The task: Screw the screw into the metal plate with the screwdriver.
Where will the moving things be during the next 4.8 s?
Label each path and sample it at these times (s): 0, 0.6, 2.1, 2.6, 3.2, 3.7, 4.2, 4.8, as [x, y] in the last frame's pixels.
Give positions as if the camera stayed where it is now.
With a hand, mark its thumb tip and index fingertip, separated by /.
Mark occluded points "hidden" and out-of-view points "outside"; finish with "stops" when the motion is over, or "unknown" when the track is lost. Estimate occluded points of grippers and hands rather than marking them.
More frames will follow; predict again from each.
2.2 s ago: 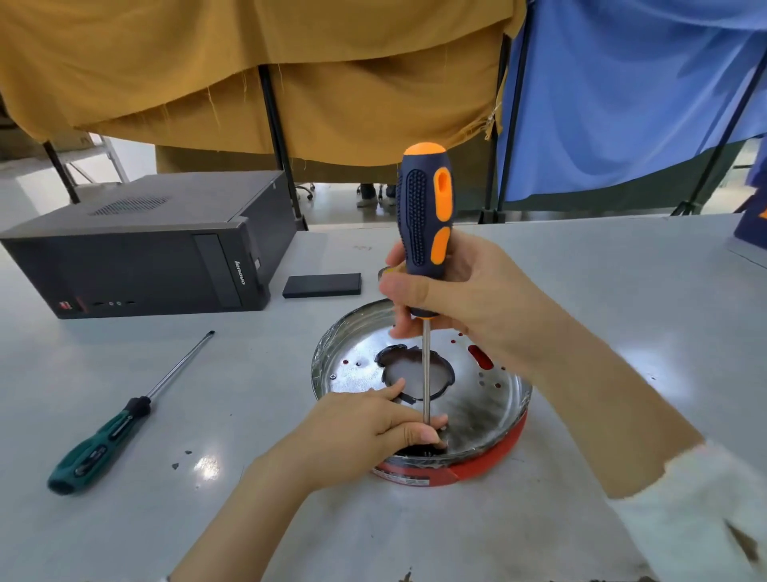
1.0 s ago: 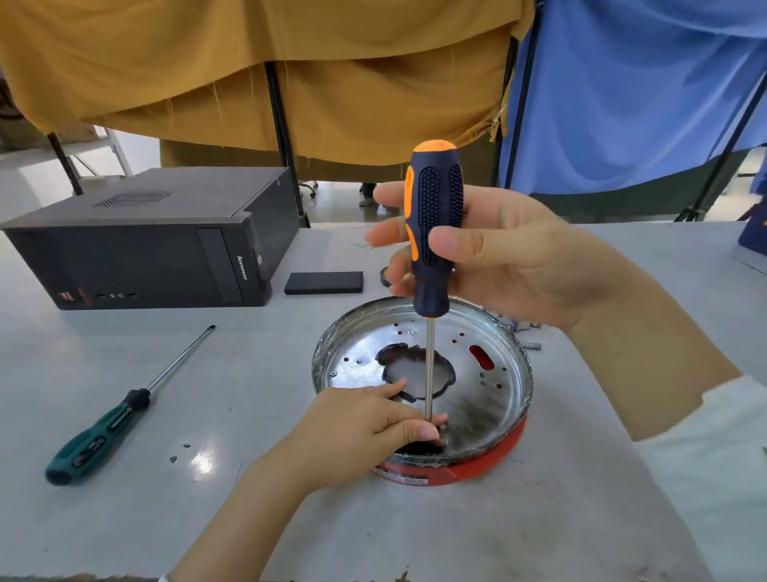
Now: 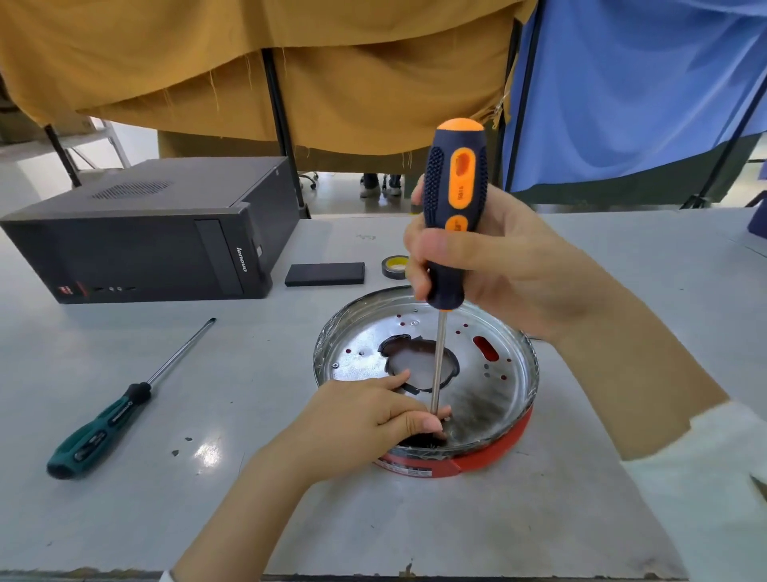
navy and orange screwdriver: [453, 230] [436, 229] [420, 229] [455, 236] [455, 236] [438, 237] [438, 228] [446, 222]
right hand: [414, 255]/[411, 221] [373, 233]/[417, 243] [361, 210]/[409, 217] [410, 205]/[427, 211] [410, 192]/[404, 214] [368, 222]/[399, 226] [375, 192]/[408, 216] [388, 188]/[419, 222]

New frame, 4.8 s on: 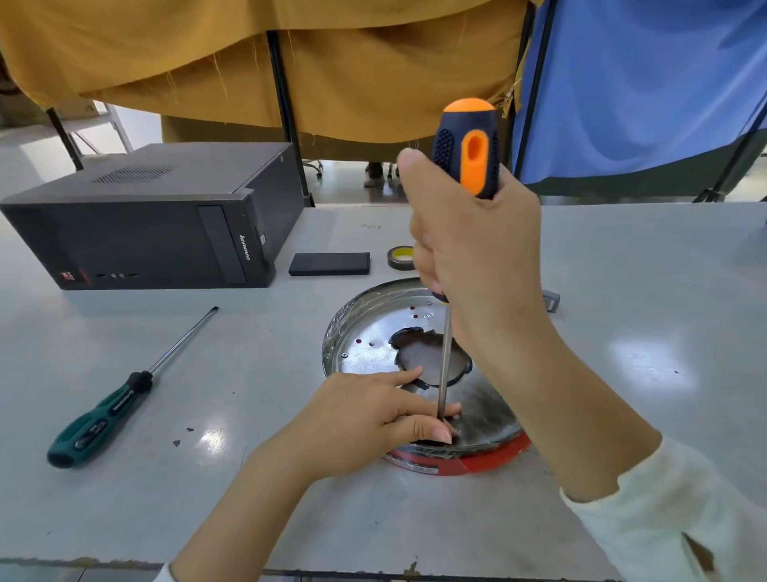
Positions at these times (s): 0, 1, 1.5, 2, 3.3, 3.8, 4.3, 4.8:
navy and orange screwdriver: [463, 210] [456, 223] [473, 213] [499, 218] [620, 167] [467, 329] [491, 345] [490, 345]
round metal plate with red base: [435, 368] [442, 370] [439, 371] [440, 372] [422, 385] [438, 391] [490, 393] [487, 387]
left hand: [452, 423]/[469, 425] [453, 418]/[470, 427] [452, 424]/[471, 431] [454, 421]/[471, 427] [403, 433]/[383, 457] [367, 305]/[375, 289] [386, 310]/[404, 319] [393, 296]/[390, 287]
right hand: [400, 172]/[434, 209] [385, 218]/[409, 223] [411, 198]/[471, 214] [429, 188]/[470, 232] [503, 178]/[470, 217] [443, 322]/[430, 316] [457, 344]/[459, 328] [464, 342]/[465, 327]

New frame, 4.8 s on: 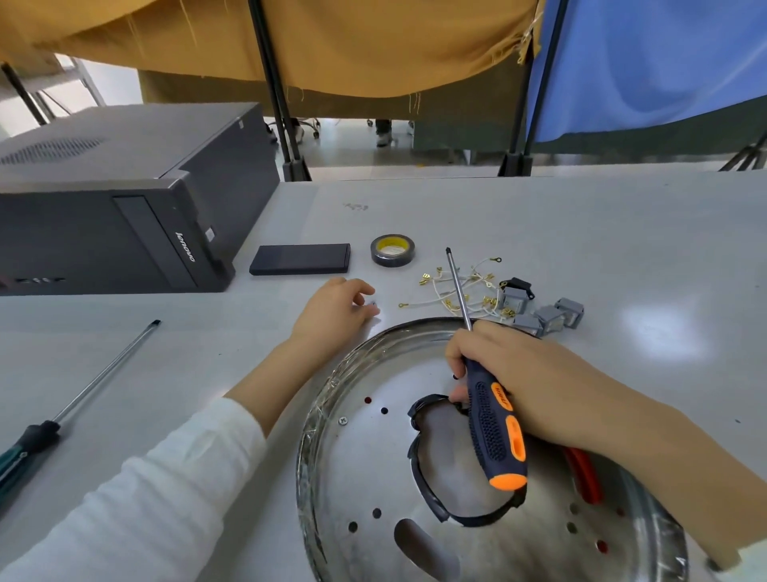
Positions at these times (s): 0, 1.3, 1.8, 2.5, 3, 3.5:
navy and orange screwdriver: [491, 410] hidden [490, 486] [481, 500] [330, 517] [330, 517]
round metal plate with red base: [485, 468] hidden [355, 549] outside outside outside
small silver screw: [374, 304] [350, 450] [417, 458] [391, 445] [328, 421] [383, 448]
left hand: [375, 305]/[372, 292] [347, 434]/[344, 449] [420, 465]/[415, 462] [379, 431]/[367, 399] [322, 417]/[319, 402] [378, 444]/[375, 406]

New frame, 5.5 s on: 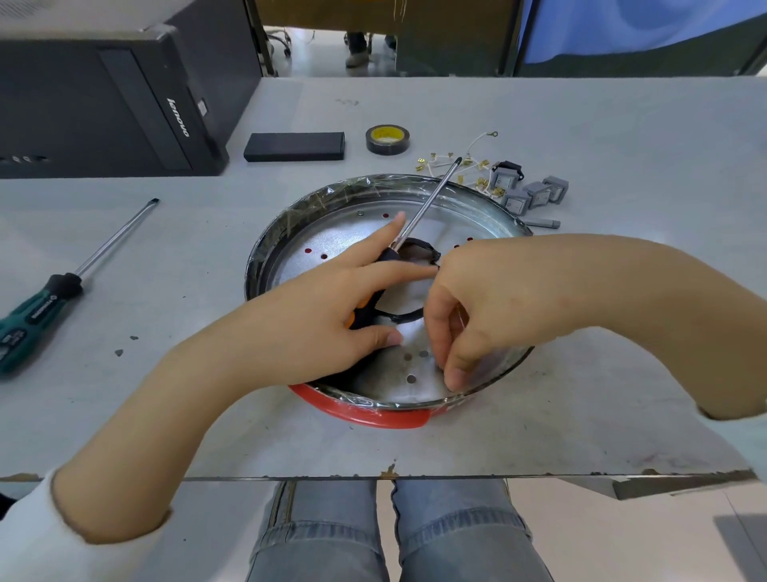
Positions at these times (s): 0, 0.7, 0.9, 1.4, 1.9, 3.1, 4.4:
navy and orange screwdriver: [373, 292] [385, 225] [465, 46] outside outside outside outside
round metal plate with red base: [393, 294] [393, 294] [393, 294] [409, 298] stops
left hand: [403, 335]/[448, 274] [397, 181]/[353, 124] [369, 229]/[385, 218] [428, 321]/[429, 273] [430, 361]/[437, 287] [431, 360]/[434, 290] [437, 362]/[455, 315]
right hand: [440, 404]/[429, 381] [411, 219]/[365, 200] [414, 112]/[421, 48] [422, 20]/outside outside outside outside

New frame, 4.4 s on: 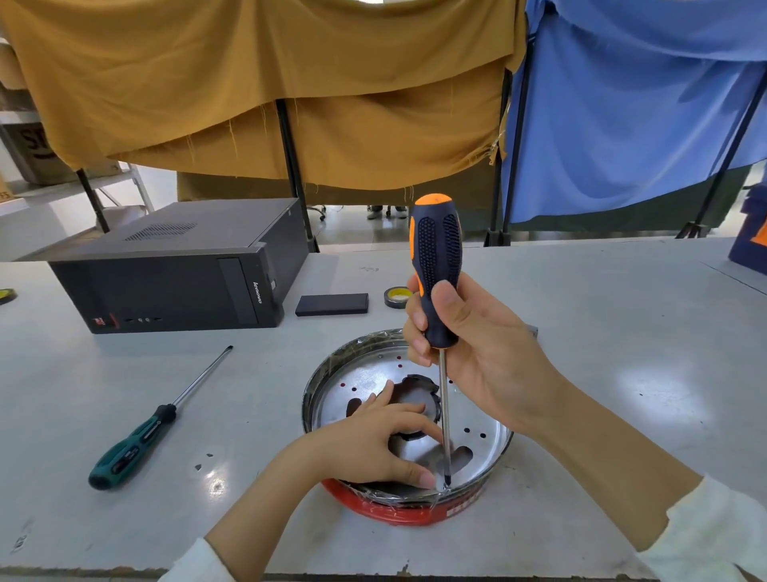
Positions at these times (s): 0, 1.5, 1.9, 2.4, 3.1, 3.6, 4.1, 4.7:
navy and orange screwdriver: [437, 288] [465, 293] [460, 294] [440, 299] [463, 287] [427, 296] [462, 295] [461, 286]
right hand: [430, 289]/[401, 292] [436, 307]/[433, 295] [428, 306]/[429, 290] [424, 317]/[403, 293] [425, 301]/[438, 287] [406, 335]/[402, 306] [444, 314]/[397, 290] [444, 314]/[408, 282]

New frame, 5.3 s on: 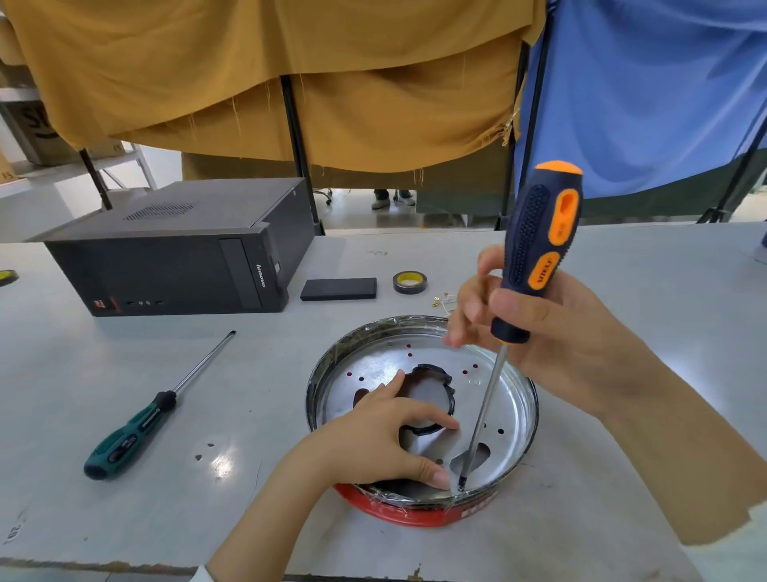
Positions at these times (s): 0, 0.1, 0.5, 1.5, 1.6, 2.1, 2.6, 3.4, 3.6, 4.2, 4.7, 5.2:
navy and orange screwdriver: [531, 270] [552, 273] [511, 262] [475, 267] [503, 272] [476, 269] [454, 273] [492, 267] [459, 277] [480, 271] [489, 261] [503, 270]
right hand: [477, 305]/[470, 279] [494, 291]/[478, 287] [445, 251]/[483, 300] [425, 277]/[438, 281] [455, 288]/[425, 286] [416, 237]/[450, 258] [398, 246]/[427, 258] [433, 237]/[463, 260] [399, 259]/[431, 266] [420, 232]/[452, 251] [442, 230]/[480, 254] [444, 264]/[481, 267]

